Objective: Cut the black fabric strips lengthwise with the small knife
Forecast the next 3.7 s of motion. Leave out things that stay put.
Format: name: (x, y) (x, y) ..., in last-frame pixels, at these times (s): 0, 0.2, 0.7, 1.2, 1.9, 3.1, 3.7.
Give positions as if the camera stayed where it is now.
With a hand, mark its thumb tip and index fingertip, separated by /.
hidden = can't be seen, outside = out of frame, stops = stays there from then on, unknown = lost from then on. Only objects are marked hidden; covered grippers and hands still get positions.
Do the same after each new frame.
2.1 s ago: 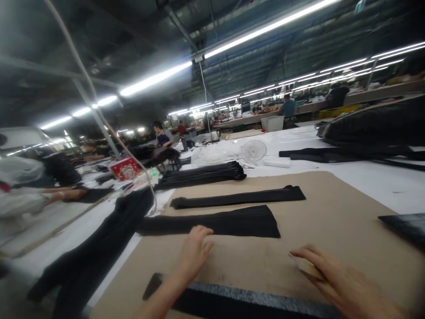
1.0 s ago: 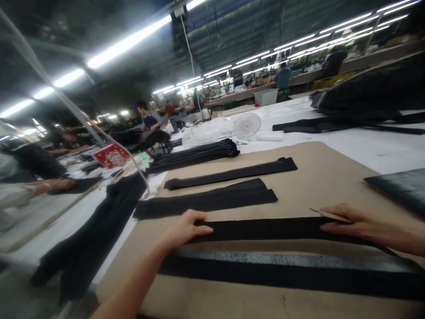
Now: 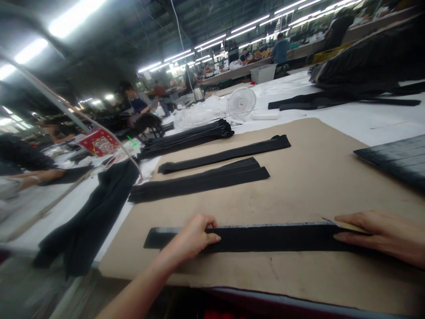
small knife with bamboo handle: (348, 226) (344, 226) (343, 228) (344, 228) (340, 230) (384, 234) outside
black fabric strip: (276, 239) (273, 238) (271, 239) (266, 239) (253, 240) (267, 236) (283, 238)
left hand: (219, 238)/(217, 236) (218, 238)/(217, 236) (217, 238)/(216, 235) (217, 238)/(215, 236) (211, 236)/(210, 229) (238, 254)/(269, 245) (267, 254)/(279, 249)
right hand: (333, 233)/(334, 230) (330, 231)/(330, 231) (330, 232)/(331, 232) (330, 234)/(332, 231) (331, 237)/(344, 242) (329, 237)/(346, 240) (351, 240)/(362, 231)

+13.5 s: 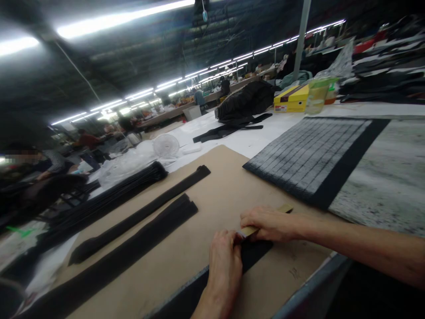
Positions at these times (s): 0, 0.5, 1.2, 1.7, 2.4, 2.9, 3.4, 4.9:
small knife with bamboo handle: (260, 225) (273, 226) (271, 223) (276, 222) (262, 205) (255, 217) (246, 228) (248, 216)
black fabric strip: (196, 291) (198, 294) (193, 299) (179, 310) outside outside outside outside
black fabric strip with grey edge: (190, 283) (191, 283) (188, 286) (176, 294) (166, 305) (165, 308) (164, 307) (168, 304)
left hand: (235, 245)/(244, 245) (241, 257)/(247, 247) (244, 256)/(250, 238) (247, 254)/(250, 238) (249, 273)/(244, 251) (260, 273)/(244, 256) (254, 274)/(245, 258) (264, 284)/(241, 258)
right hand: (252, 240)/(252, 237) (262, 237)/(251, 249) (267, 233)/(255, 240) (262, 236)/(255, 242) (244, 233)/(248, 235) (247, 242)/(243, 240) (246, 243)/(244, 246) (237, 243)/(248, 244)

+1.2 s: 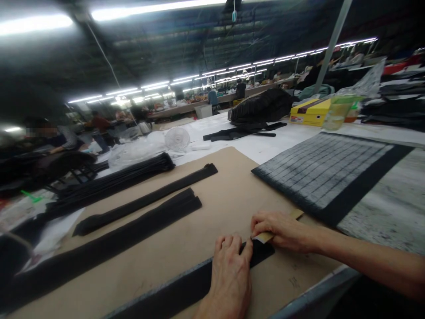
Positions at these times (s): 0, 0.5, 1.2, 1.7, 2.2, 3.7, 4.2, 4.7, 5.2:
small knife with bamboo handle: (276, 229) (281, 229) (269, 210) (260, 221) (249, 230) (253, 219) (242, 222) (230, 228) (218, 233)
black fabric strip: (189, 288) (176, 295) (163, 306) (161, 306) (160, 307) (165, 304) (170, 302) (169, 303) (164, 307)
black fabric strip with grey edge: (185, 276) (172, 281) (161, 289) (160, 291) (159, 291) (164, 289) (170, 286) stops
left hand: (244, 257)/(252, 241) (247, 255)/(252, 241) (246, 274)/(244, 252) (257, 276)/(243, 257) (251, 275)/(245, 259) (261, 287)/(240, 258) (256, 296)/(233, 265) (235, 304)/(218, 274) (210, 298)/(195, 279)
right hand: (271, 239)/(256, 243) (264, 241)/(256, 245) (248, 235)/(251, 237) (249, 244)/(245, 242) (247, 245)/(245, 247) (240, 242)/(250, 246) (227, 249)/(238, 252) (212, 258)/(224, 261) (197, 267)/(208, 270)

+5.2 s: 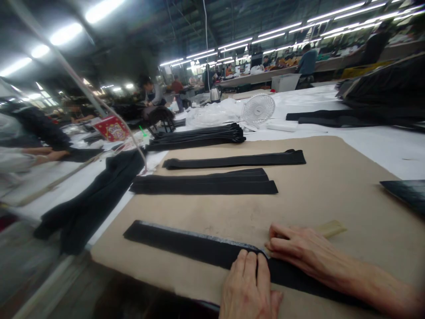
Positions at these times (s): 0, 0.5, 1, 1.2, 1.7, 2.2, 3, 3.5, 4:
small knife with bamboo handle: (312, 235) (291, 232) (273, 230) (266, 229) (251, 227) (240, 225) (222, 221) (211, 219) (202, 217)
black fabric strip: (229, 257) (238, 263) (231, 262) (227, 262) (219, 262) (209, 259) (196, 255) (187, 253) (178, 252)
black fabric strip with grey edge: (230, 243) (240, 248) (233, 251) (229, 252) (221, 252) (211, 252) (197, 248) (189, 248) (180, 246)
left hand: (278, 285)/(266, 258) (230, 273)/(234, 254) (214, 266)/(222, 251) (207, 266)/(215, 248) (199, 257)/(205, 252) (186, 257)/(196, 247) (175, 255)/(171, 237) (162, 251)/(163, 235) (151, 249)/(153, 232)
right hand: (272, 251)/(284, 261) (252, 249)/(263, 258) (237, 245)/(245, 254) (231, 244)/(237, 251) (217, 240)/(221, 248) (206, 238)/(209, 245) (189, 236)/(192, 241) (178, 233)/(181, 238) (168, 231)/(171, 236)

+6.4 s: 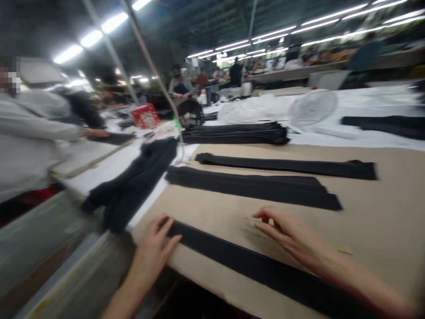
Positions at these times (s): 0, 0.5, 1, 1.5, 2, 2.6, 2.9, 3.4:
small knife with bamboo handle: (292, 233) outside outside outside outside outside outside outside
black fabric strip: (262, 269) (293, 288) (304, 291) (284, 282) (277, 281) (273, 277) stops
black fabric strip with grey edge: (264, 258) (296, 277) (304, 278) (284, 270) (276, 268) (272, 265) stops
left hand: (178, 235)/(176, 221) (287, 277)/(297, 264) (271, 274)/(288, 269) (259, 277)/(273, 264) outside/(364, 315) outside outside outside
right hand: (262, 224)/(262, 230) outside outside/(314, 283) outside/(387, 315) outside outside outside outside

